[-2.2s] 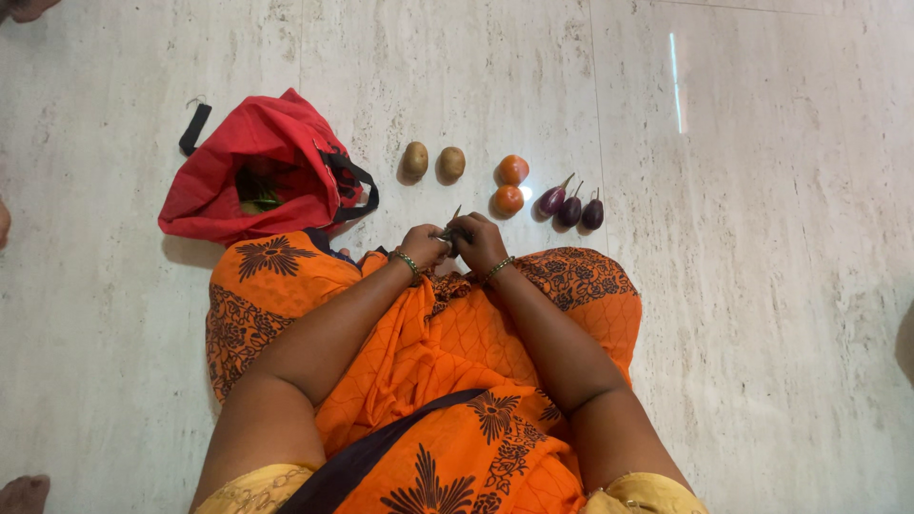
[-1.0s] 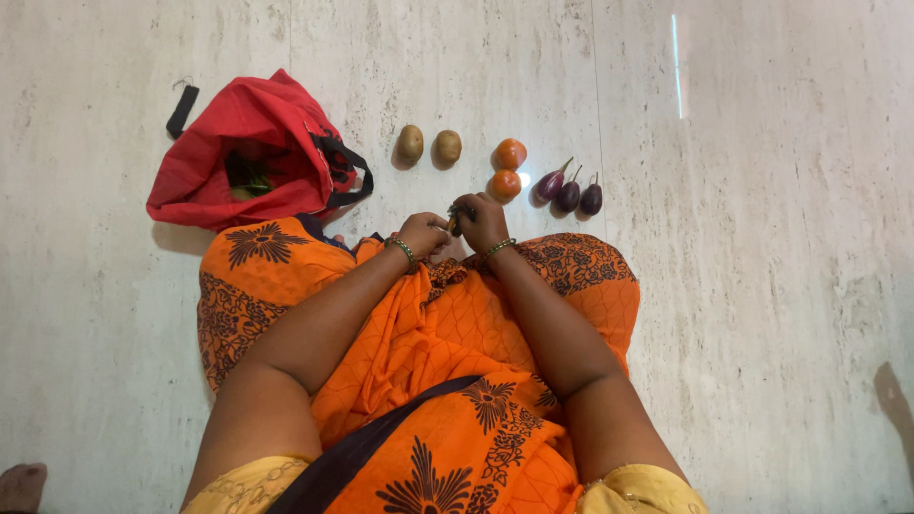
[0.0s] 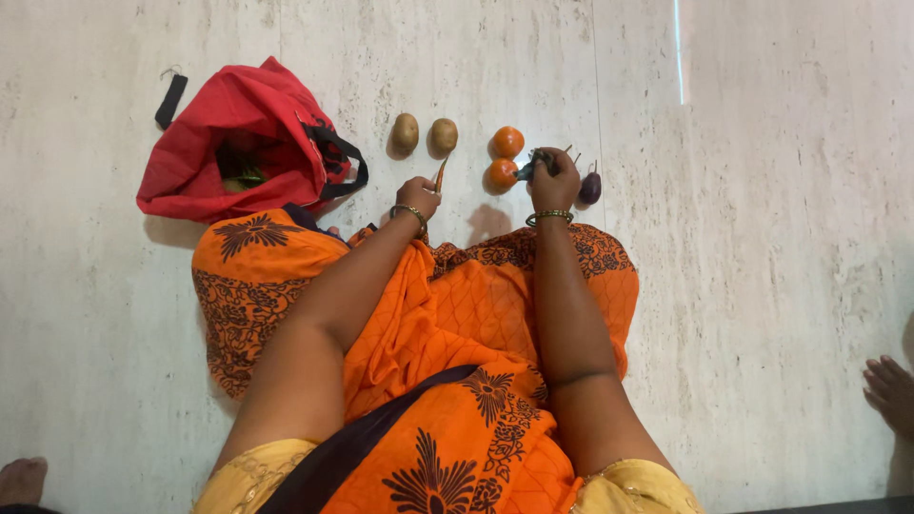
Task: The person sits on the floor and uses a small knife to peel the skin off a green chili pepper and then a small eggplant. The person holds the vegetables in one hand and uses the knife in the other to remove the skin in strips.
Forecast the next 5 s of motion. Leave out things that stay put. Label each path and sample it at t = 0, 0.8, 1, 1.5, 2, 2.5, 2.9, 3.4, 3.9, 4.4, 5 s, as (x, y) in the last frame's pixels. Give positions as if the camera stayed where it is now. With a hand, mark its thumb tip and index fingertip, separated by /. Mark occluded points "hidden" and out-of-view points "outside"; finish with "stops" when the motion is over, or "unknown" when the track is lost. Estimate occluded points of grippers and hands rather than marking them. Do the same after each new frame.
large striped purple eggplant: hidden hidden hidden hidden hidden hidden hidden hidden hidden (412, 151) (446, 171)
small dark green cloth: (533, 166) (521, 166) (519, 168) (521, 167) (514, 163) (512, 163) (511, 163) (509, 163) (502, 167) (483, 180) (473, 188)
red fabric bag with black straps: (243, 144) (243, 144) (243, 144) (240, 144) (232, 138) (233, 140) (235, 141) (236, 139) (232, 126) (253, 131) (253, 131)
left hand: (439, 196)/(432, 189) (434, 177)/(425, 169) (335, 135)/(325, 132) (290, 153)/(284, 140) (274, 146)/(253, 134) (283, 132)/(260, 121) (291, 129)/(267, 116) (297, 129)/(270, 114) (220, 100)/(184, 69) (412, 152)/(386, 126) (448, 171)/(446, 157)
right hand: (539, 160)/(540, 153) (526, 163)/(526, 153) (524, 163)/(524, 154) (525, 162)/(526, 151) (515, 161)/(519, 148) (513, 161)/(514, 150) (513, 162)/(514, 151) (511, 162)/(513, 150) (507, 163)/(507, 153) (487, 172)/(485, 161) (471, 188)/(474, 171)

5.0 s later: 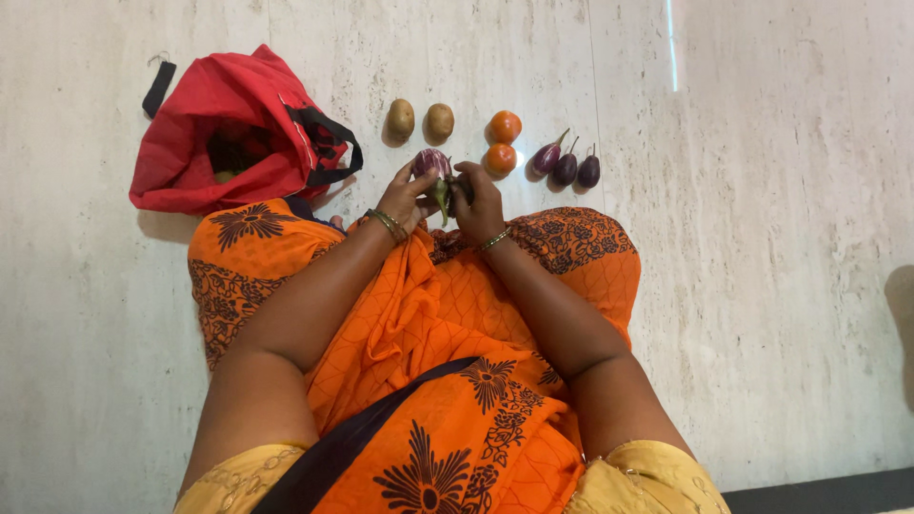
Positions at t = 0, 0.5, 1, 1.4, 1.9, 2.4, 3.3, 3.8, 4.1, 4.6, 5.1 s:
large striped purple eggplant: (433, 170) (450, 179) (458, 181) (442, 170) (451, 176) (460, 182) (460, 183) (441, 171) (458, 183) (445, 174) (465, 189)
small dark green cloth: (458, 187) (471, 176) (483, 172) (458, 185) (475, 173) (483, 172) (484, 170) (453, 188) (479, 171) (459, 184) (483, 185)
left hand: (434, 170)/(432, 157) (451, 187)/(447, 164) (456, 190)/(450, 166) (442, 175)/(436, 160) (448, 183)/(443, 166) (456, 191)/(452, 171) (456, 190)/(453, 171) (440, 177)/(437, 165) (455, 189)/(452, 172) (445, 178)/(446, 168) (452, 179)/(462, 187)
right hand: (457, 187)/(459, 170) (473, 174)/(469, 160) (485, 175)/(484, 162) (463, 186)/(459, 174) (473, 173)/(473, 162) (482, 171)/(482, 163) (485, 172)/(482, 157) (458, 191)/(450, 171) (481, 173)/(479, 159) (465, 188)/(457, 171) (476, 170)/(469, 162)

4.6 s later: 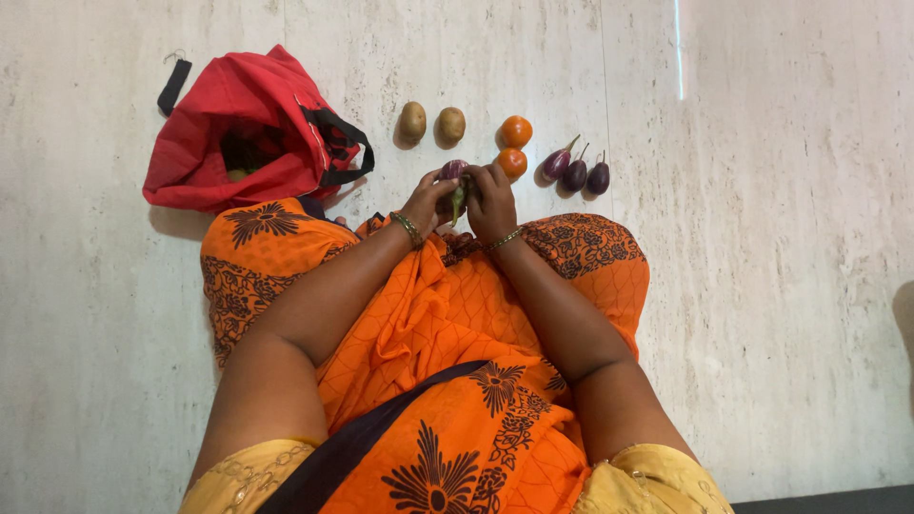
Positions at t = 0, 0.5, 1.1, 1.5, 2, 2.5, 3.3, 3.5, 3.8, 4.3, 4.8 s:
large striped purple eggplant: (454, 176) (474, 191) (480, 186) (452, 190) (460, 206) (458, 202) (450, 189) (464, 200) (467, 204) (453, 190) (466, 205)
small dark green cloth: (468, 186) (492, 187) (493, 200) (472, 209) (474, 190) (477, 188) (470, 196) (481, 182) (481, 179) (469, 188) (485, 185)
left hand: (453, 180)/(455, 170) (461, 181)/(470, 189) (476, 199)/(461, 162) (463, 183)/(453, 169) (465, 183)/(469, 186) (463, 184)/(463, 185) (446, 169)/(449, 172) (466, 186)/(465, 180) (469, 192)/(472, 187) (449, 174)/(452, 172) (467, 191)/(471, 189)
right hand: (474, 190)/(467, 172) (485, 172)/(478, 164) (494, 165)/(482, 171) (472, 179)/(467, 187) (474, 180)/(473, 171) (483, 193)/(474, 173) (472, 194)/(463, 182) (481, 180)/(478, 170) (480, 179)/(478, 168) (475, 193)/(465, 174) (483, 185)/(483, 173)

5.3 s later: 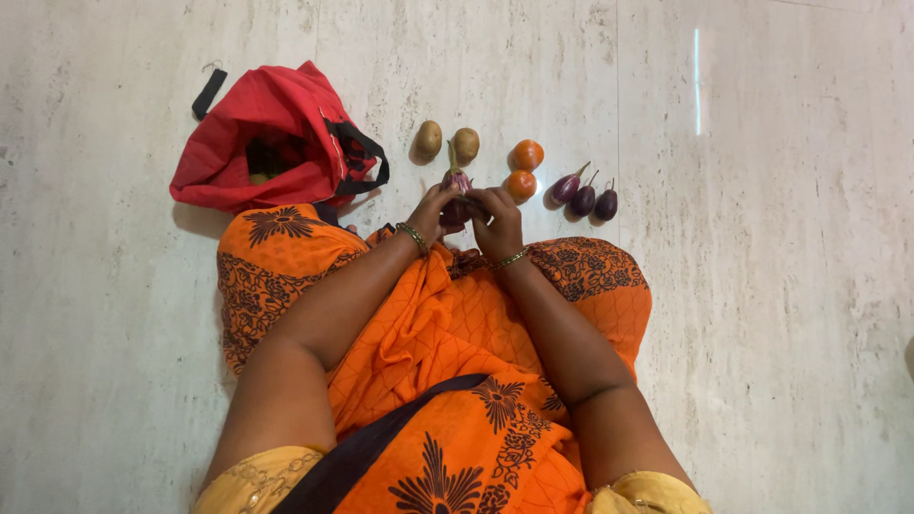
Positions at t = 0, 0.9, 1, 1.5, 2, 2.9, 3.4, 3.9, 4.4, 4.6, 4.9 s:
large striped purple eggplant: (456, 200) (469, 213) (478, 221) (453, 195) (472, 214) (459, 198) (472, 208) (455, 196) (474, 214) (465, 212) (458, 197)
small dark green cloth: (471, 207) (488, 196) (495, 187) (471, 203) (489, 190) (480, 193) (494, 184) (471, 202) (495, 186) (479, 194) (469, 206)
left hand: (453, 184)/(458, 186) (468, 196)/(476, 197) (478, 208)/(488, 207) (446, 179)/(457, 184) (472, 197)/(479, 202) (448, 178)/(459, 184) (469, 192)/(476, 196) (449, 178)/(457, 185) (476, 200)/(477, 204) (465, 192)/(471, 198) (454, 180)/(462, 186)
right hand: (473, 208)/(469, 193) (493, 200)/(491, 181) (501, 191)/(502, 176) (479, 208)/(473, 193) (494, 194)/(493, 178) (483, 198)/(484, 187) (495, 188)/(498, 175) (474, 210)/(470, 192) (494, 189)/(495, 176) (486, 201)/(481, 186) (472, 208)/(467, 189)

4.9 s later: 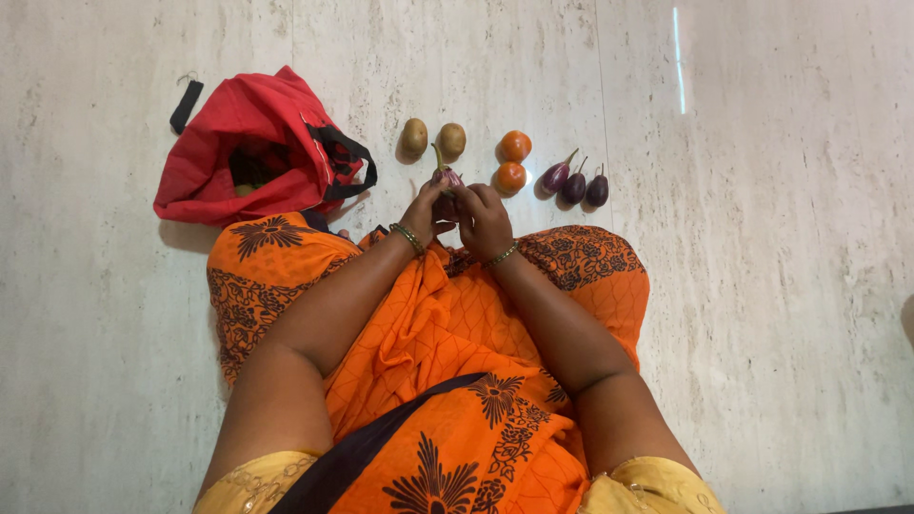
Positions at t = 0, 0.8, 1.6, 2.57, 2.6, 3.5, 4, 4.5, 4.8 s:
small dark green cloth: (457, 204) (456, 209) (452, 203) (458, 192) (460, 191) (461, 189) (479, 183) (470, 192) (482, 184)
left hand: (442, 179)/(451, 185) (443, 187)/(451, 182) (443, 184)/(446, 176) (439, 178)/(450, 179) (440, 178)/(450, 179) (447, 185)/(452, 176) (455, 191)/(462, 182) (452, 186)/(460, 179) (458, 193)/(464, 185)
right hand: (461, 206)/(455, 187) (460, 209)/(454, 191) (458, 212)/(455, 186) (461, 202)/(463, 186) (462, 201)/(464, 185) (463, 200)/(462, 185) (479, 187)/(482, 179) (469, 193)/(470, 182) (482, 185)/(483, 176)

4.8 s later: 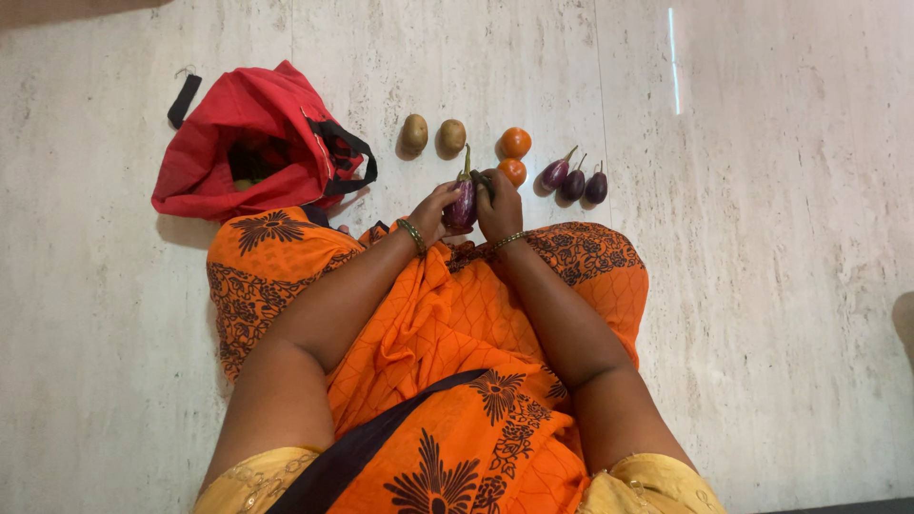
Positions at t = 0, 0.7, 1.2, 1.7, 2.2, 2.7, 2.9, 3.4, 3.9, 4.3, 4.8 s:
right hand: (481, 183)/(483, 174) (468, 191)/(469, 181) (478, 185)/(480, 177) (474, 189)/(474, 181) (474, 190)/(474, 181) (479, 185)/(479, 180) (477, 185)/(478, 179) (471, 189)/(471, 182) (472, 191)/(470, 183) stops

